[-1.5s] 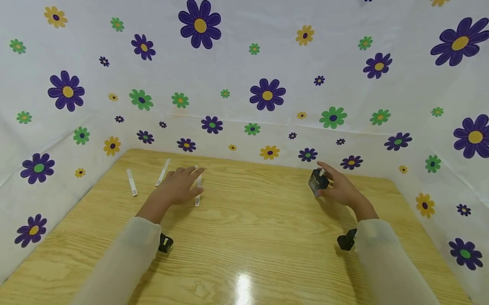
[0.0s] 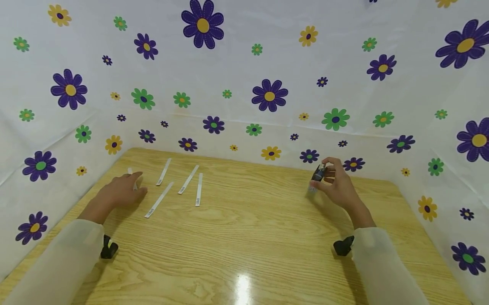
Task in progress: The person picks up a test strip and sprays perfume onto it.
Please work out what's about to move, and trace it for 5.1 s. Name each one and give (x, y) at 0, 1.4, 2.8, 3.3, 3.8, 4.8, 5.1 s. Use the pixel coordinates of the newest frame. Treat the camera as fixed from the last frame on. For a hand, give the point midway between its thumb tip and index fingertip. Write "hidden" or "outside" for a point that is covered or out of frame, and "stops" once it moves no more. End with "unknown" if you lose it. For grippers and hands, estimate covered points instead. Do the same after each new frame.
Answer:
dark perfume bottle: (318, 176) (329, 165) (331, 163) (327, 169) (326, 169) (316, 173) (314, 174)
white paper test strip: (133, 179) (135, 178) (150, 167) (176, 155) (226, 154) (281, 175) (283, 178)
left hand: (149, 180) (144, 180) (146, 178) (173, 166) (220, 164) (270, 188) (272, 190)
right hand: (316, 172) (323, 158) (322, 154) (319, 160) (319, 161) (310, 165) (308, 166)

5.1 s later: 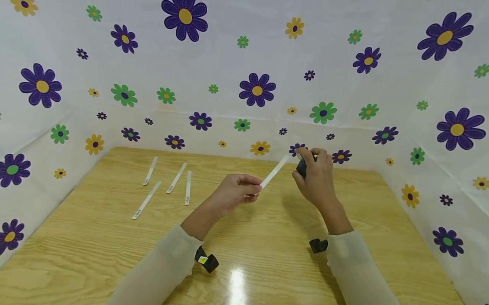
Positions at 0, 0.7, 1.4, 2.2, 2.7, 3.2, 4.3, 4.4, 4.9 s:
white paper test strip: (274, 173) (273, 178) (273, 177) (273, 178) (273, 178) (273, 179) (265, 176) (261, 175) (243, 174)
left hand: (263, 185) (264, 187) (264, 187) (264, 188) (264, 189) (264, 189) (257, 187) (253, 186) (241, 183)

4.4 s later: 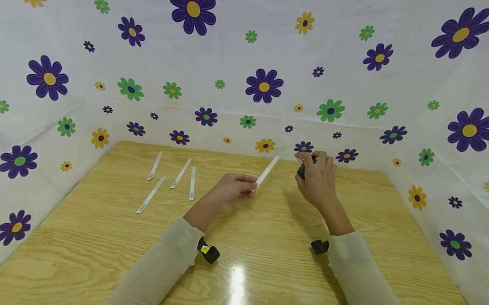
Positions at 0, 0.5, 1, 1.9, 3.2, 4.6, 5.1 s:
white paper test strip: (266, 173) (248, 171) (243, 174) (246, 176) stops
white paper test strip: (181, 174) (181, 174) (181, 174) (181, 174) (183, 172) (184, 165) (196, 160)
left hand: (258, 183) (246, 180) (241, 182) (224, 168) (181, 175) (184, 172) (195, 167)

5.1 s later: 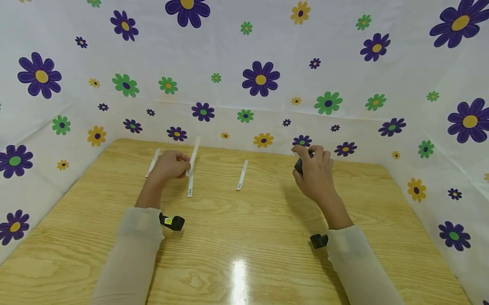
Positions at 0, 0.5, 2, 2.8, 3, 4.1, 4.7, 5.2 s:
dark perfume bottle: (299, 166) (297, 166) (291, 168) (289, 170) (289, 170) stops
white paper test strip: (193, 157) (213, 160) (261, 178) (264, 181) (265, 181) (265, 182) (265, 181) (247, 169)
left hand: (193, 163) (212, 167) (255, 187) (260, 188) (260, 189) (260, 190) (259, 189) (244, 177)
right hand: (294, 159) (293, 159) (286, 162) (283, 165) (283, 165) (285, 165) (286, 164) (287, 162)

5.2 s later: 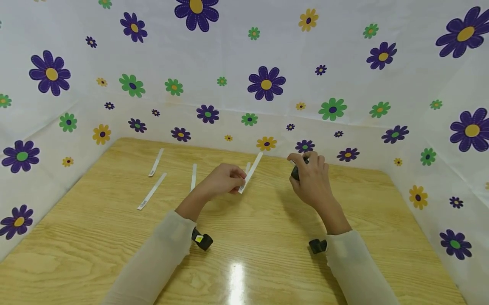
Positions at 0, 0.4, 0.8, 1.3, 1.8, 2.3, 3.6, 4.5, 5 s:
white paper test strip: (251, 172) (242, 173) (240, 174) (236, 173) (244, 171) stops
white paper test strip: (157, 162) (157, 162) (157, 162) (157, 162) (157, 162) (157, 162) (157, 162) (158, 159) (171, 152)
left hand: (247, 180) (240, 179) (237, 178) (236, 179) (227, 175) (202, 173) (159, 168) (160, 165) (173, 158)

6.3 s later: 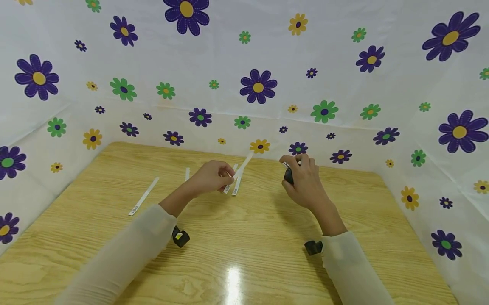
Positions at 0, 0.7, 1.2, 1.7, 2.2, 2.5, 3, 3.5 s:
white paper test strip: (239, 171) (263, 185) stops
left hand: (236, 178) (259, 190) (260, 191) stops

